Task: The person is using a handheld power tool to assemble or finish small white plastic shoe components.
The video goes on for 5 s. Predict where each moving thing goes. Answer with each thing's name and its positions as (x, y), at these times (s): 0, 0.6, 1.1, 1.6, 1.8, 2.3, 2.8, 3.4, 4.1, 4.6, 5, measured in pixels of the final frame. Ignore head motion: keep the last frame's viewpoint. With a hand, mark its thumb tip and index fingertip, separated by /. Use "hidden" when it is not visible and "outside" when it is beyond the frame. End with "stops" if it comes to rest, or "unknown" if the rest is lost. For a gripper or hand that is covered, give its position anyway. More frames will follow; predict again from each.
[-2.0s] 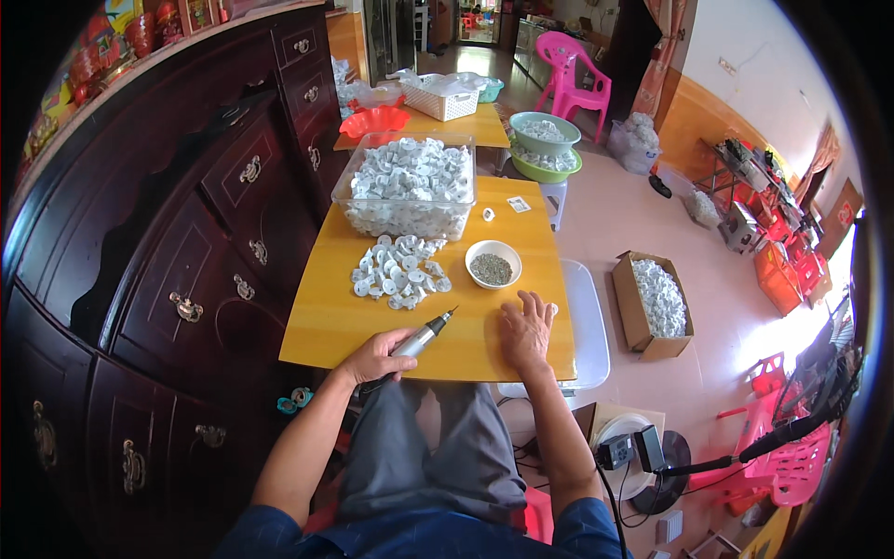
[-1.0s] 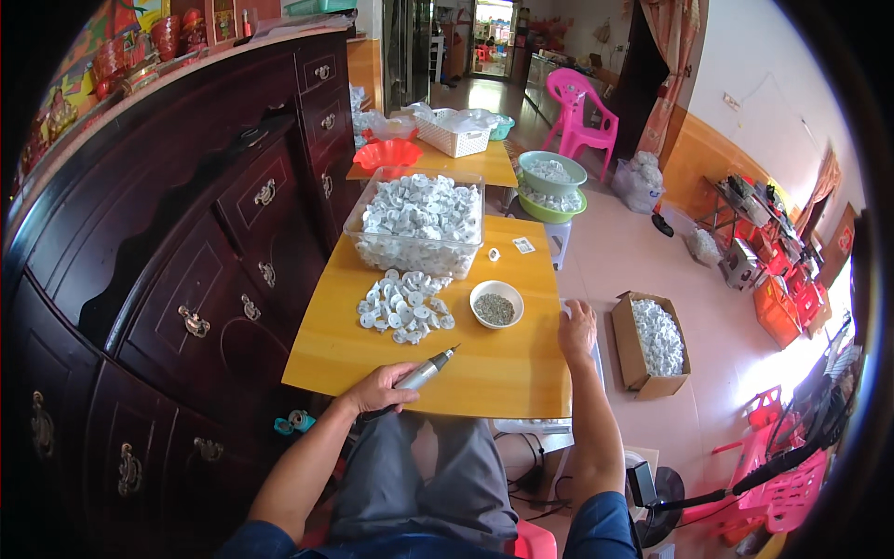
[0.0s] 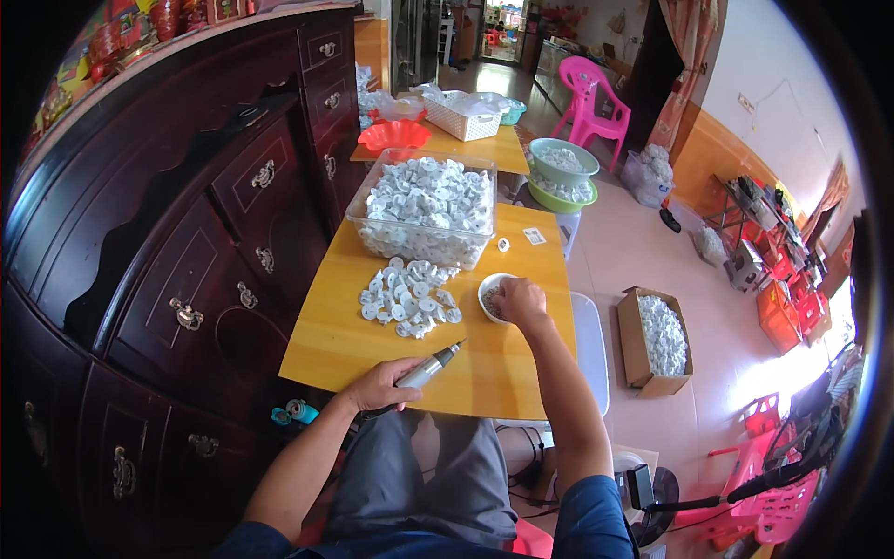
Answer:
white plastic cap: (453, 314) (453, 314) (453, 314) (453, 314) (453, 314) (453, 314) (453, 314) (453, 314) (466, 320) (481, 327) (478, 327)
right hand: (500, 299)/(504, 298) (516, 300)/(519, 309) (520, 294)/(520, 300) (479, 321)/(479, 316) (472, 319)/(469, 320) (466, 322)/(464, 322) (465, 325)/(465, 321) (468, 317)/(465, 310) (465, 321)/(469, 311) (480, 325)/(482, 317) (476, 328)/(476, 317)

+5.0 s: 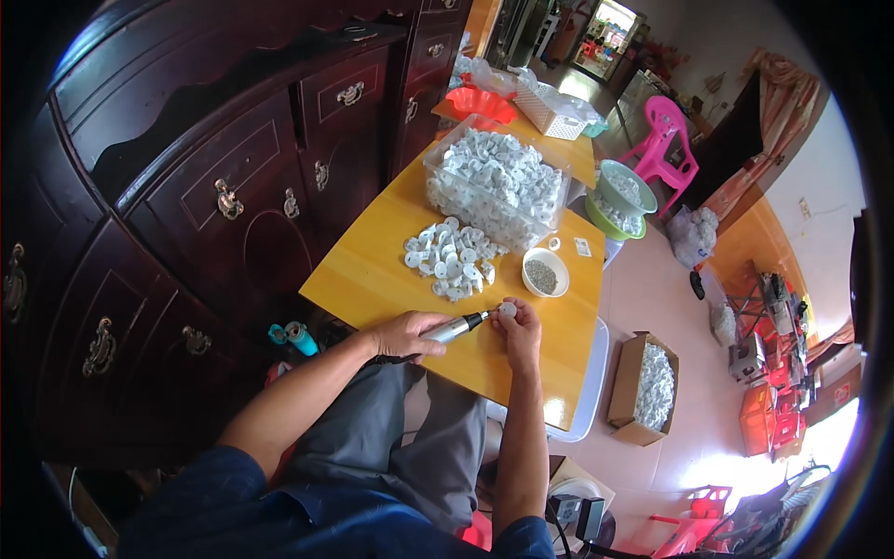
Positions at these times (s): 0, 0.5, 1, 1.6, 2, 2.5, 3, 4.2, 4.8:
white plastic cap: (507, 310) (505, 309) (502, 311) (499, 311) (499, 311) (545, 341) (558, 350) stops
left hand: (446, 351)/(461, 328) (444, 351)/(460, 326) (445, 351)/(460, 327) (443, 347)/(459, 330) (441, 347)/(457, 325) (442, 349)/(459, 323) (440, 338)/(452, 313) stops
right hand: (502, 311)/(505, 300) (498, 310)/(502, 300) (497, 311)/(500, 301) (493, 312)/(496, 304) (490, 310)/(492, 303) (536, 340)/(543, 332) (480, 261)/(492, 243) (530, 279)/(536, 278) (533, 270)/(532, 271)

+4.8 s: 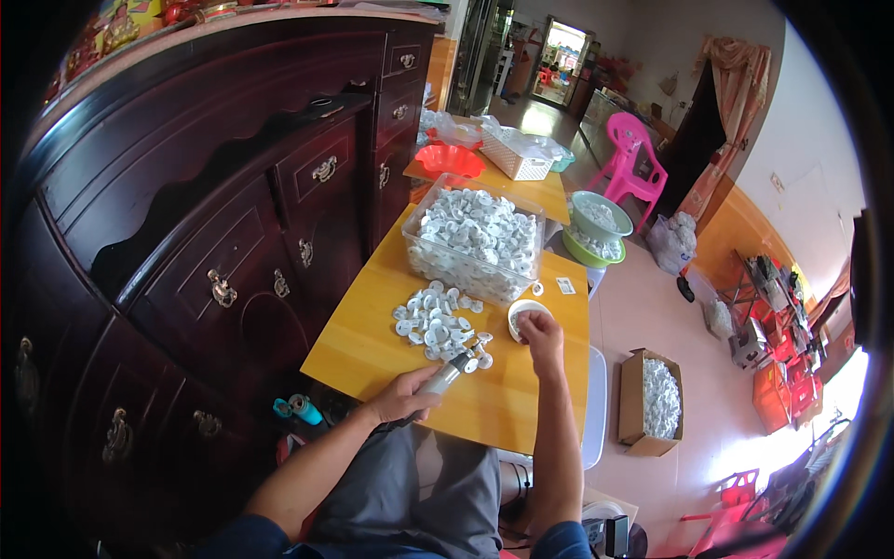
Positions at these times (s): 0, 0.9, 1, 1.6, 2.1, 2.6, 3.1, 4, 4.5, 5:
right hand: (522, 318)/(521, 319) (493, 355)/(494, 352) (492, 356)/(493, 352) (492, 351)/(492, 343) (490, 352)/(497, 347) (491, 357)/(492, 349) (489, 358)/(490, 347) stops

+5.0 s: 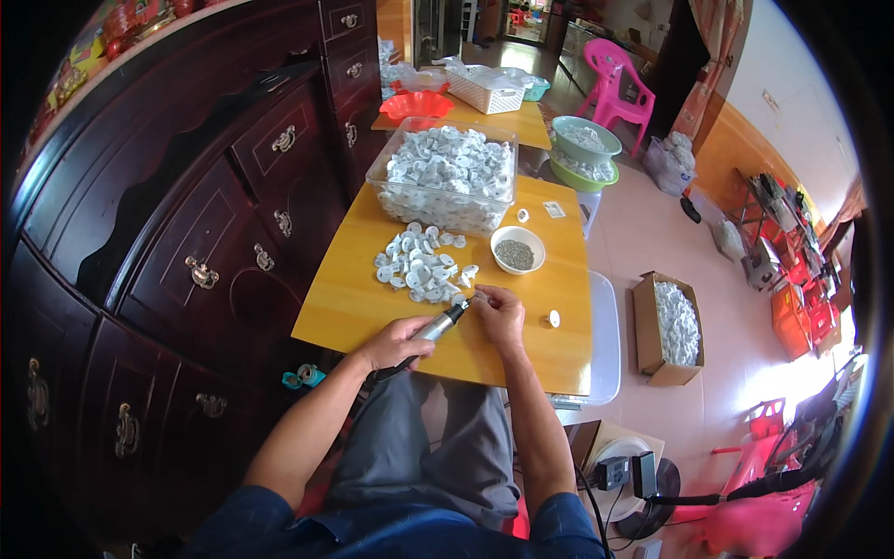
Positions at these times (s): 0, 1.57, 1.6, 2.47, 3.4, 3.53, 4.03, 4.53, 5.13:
white plastic cap: (482, 295) hidden hidden hidden (547, 304) stops
right hand: (476, 299)/(479, 287) (504, 267)/(502, 266) (503, 266)/(502, 265) (511, 255)/(512, 251) (481, 288)/(482, 287) (481, 291)/(483, 288) (480, 289)/(480, 285) (483, 281)/(478, 277) (465, 301)/(472, 297)

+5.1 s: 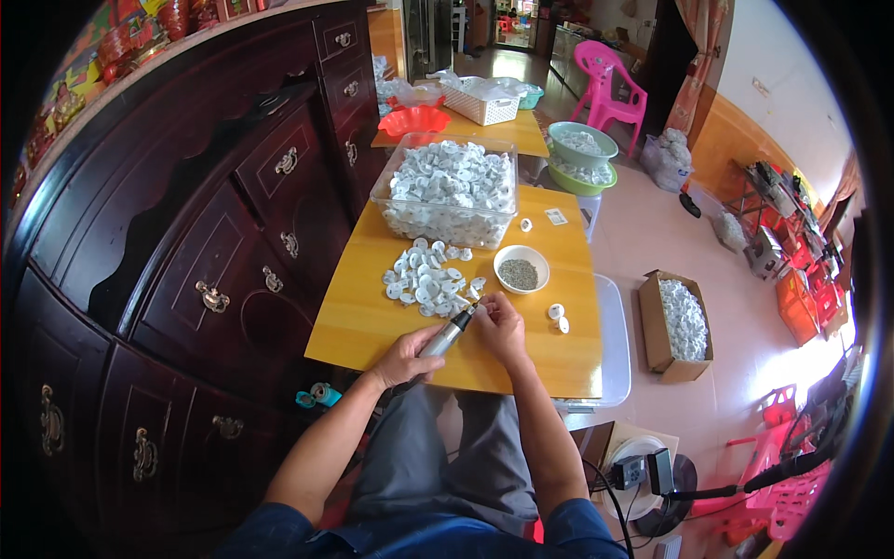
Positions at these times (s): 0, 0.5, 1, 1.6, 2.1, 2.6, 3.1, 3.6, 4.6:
silver electric screwdriver: (446, 335) (450, 343) (453, 345) (453, 345) (452, 344) (450, 346) (460, 364) (453, 387) (455, 401)
white plastic cap: (482, 310) (500, 314) (500, 315) (498, 315) (499, 315) (518, 324) (518, 324) (518, 324) hidden
left hand: (443, 361)/(451, 328) (447, 368)/(457, 335) (447, 368)/(459, 338) (448, 368)/(459, 339) (448, 367)/(458, 339) (448, 370)/(459, 339) (458, 391)/(469, 353) (443, 418)/(456, 375) (456, 433)/(458, 388)
right hand: (475, 313)/(481, 308) (495, 314)/(496, 309) (495, 316)/(497, 306) (494, 317)/(498, 306) (495, 316)/(499, 306) (523, 326)/(525, 311) (510, 321)/(504, 317) (504, 348)/(499, 348) (504, 341)/(504, 324)

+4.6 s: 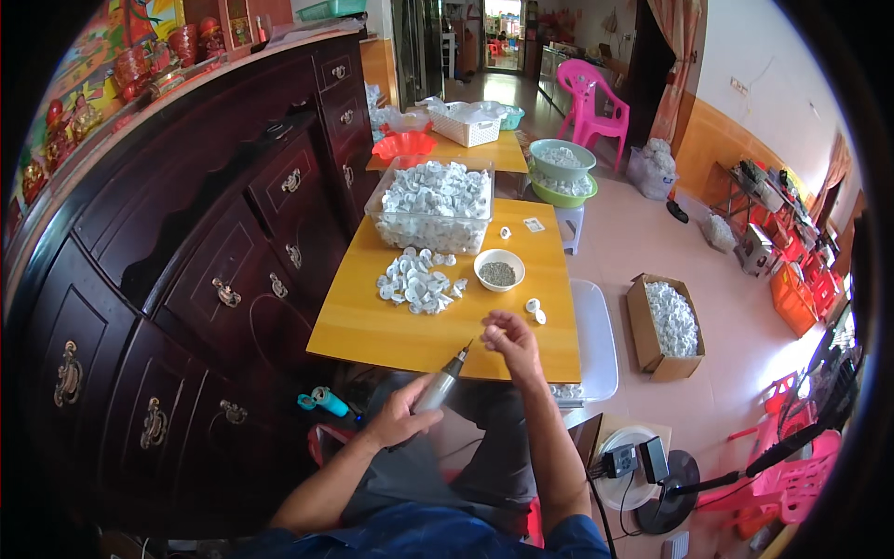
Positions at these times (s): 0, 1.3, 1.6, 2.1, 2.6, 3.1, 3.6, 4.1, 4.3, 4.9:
silver electric screwdriver: (440, 386) (458, 353) (461, 353) (461, 352) (459, 349) (445, 350) (436, 357) (447, 353) stops
left hand: (441, 415)/(443, 376) (457, 377)/(459, 343) (460, 376)/(462, 342) (462, 373)/(465, 343) (457, 372)/(461, 347) (445, 371)/(450, 341) (436, 378)/(442, 347) (448, 374)/(450, 346) (448, 376)/(450, 347) (446, 382)/(450, 347)
right hand: (484, 332)/(485, 318) (496, 324)/(500, 313) (497, 324)/(501, 313) (498, 326)/(501, 314) (502, 324)/(505, 311) (487, 329)/(488, 326) (481, 329)/(485, 330) (493, 325)/(495, 323) (496, 323)/(498, 323) (491, 321)/(486, 319)

